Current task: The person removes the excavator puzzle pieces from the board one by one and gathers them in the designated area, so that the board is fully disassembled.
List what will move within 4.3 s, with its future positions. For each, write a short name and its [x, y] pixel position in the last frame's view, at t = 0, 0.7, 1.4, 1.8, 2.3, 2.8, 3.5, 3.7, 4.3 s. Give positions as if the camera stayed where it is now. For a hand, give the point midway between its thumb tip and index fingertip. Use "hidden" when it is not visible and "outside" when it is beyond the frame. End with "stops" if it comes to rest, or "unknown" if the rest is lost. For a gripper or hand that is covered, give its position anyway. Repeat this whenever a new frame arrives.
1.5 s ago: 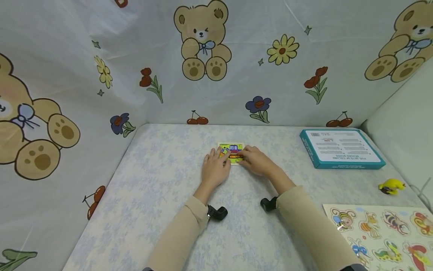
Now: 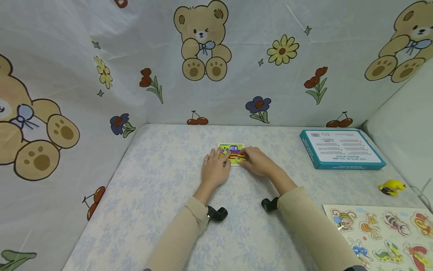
jigsaw corner piece with red excavator track: [241, 158] [254, 160] [287, 166] [292, 171] stops
right hand: [243, 158] [256, 162] [288, 168] [293, 173] [293, 174] [280, 161] [247, 154] [245, 153] [243, 154]

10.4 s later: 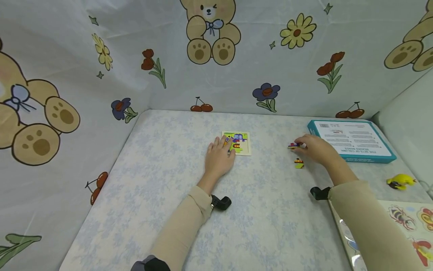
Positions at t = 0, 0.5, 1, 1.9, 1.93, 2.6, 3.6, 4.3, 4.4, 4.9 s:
lime green jigsaw corner piece: [244, 136] [244, 136] [244, 136] [244, 136] [244, 136] [244, 137] [245, 137] [257, 133] [267, 131] [295, 133]
right hand: [297, 148] [300, 150] [287, 142] [247, 137] [247, 137] [246, 138] [246, 138] [261, 132] [270, 130] [299, 132]

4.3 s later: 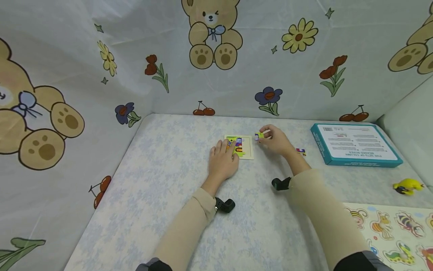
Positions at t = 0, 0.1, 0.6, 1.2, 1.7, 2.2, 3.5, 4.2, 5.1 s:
lime green jigsaw corner piece: [260, 136] [269, 134] [298, 137] stops
green jigsaw piece with blue cab window: [239, 140] [239, 140] [239, 140] [239, 140] [239, 140] [239, 140] [238, 139] [238, 139] [277, 134]
right hand: [263, 135] [273, 134] [302, 136] [304, 138] [288, 133] [255, 136] [244, 139] [243, 137] [284, 133]

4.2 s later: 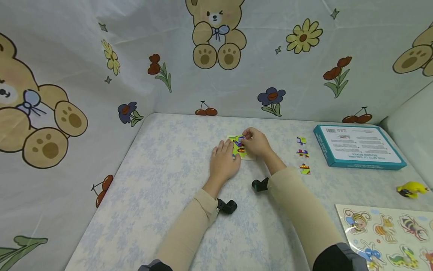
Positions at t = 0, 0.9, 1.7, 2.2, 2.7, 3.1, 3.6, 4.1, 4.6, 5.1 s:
green jigsaw piece with blue cab window: [240, 139] [280, 134] [284, 136] stops
purple and red jigsaw center piece: [241, 147] [241, 147] [241, 147] [241, 147] [241, 147] [240, 146] [241, 144] [241, 142] [254, 140] [283, 145]
right hand: [245, 138] [287, 134] [293, 136] [281, 133] [248, 141] [242, 144] [242, 144] [243, 142] [256, 139] [285, 144]

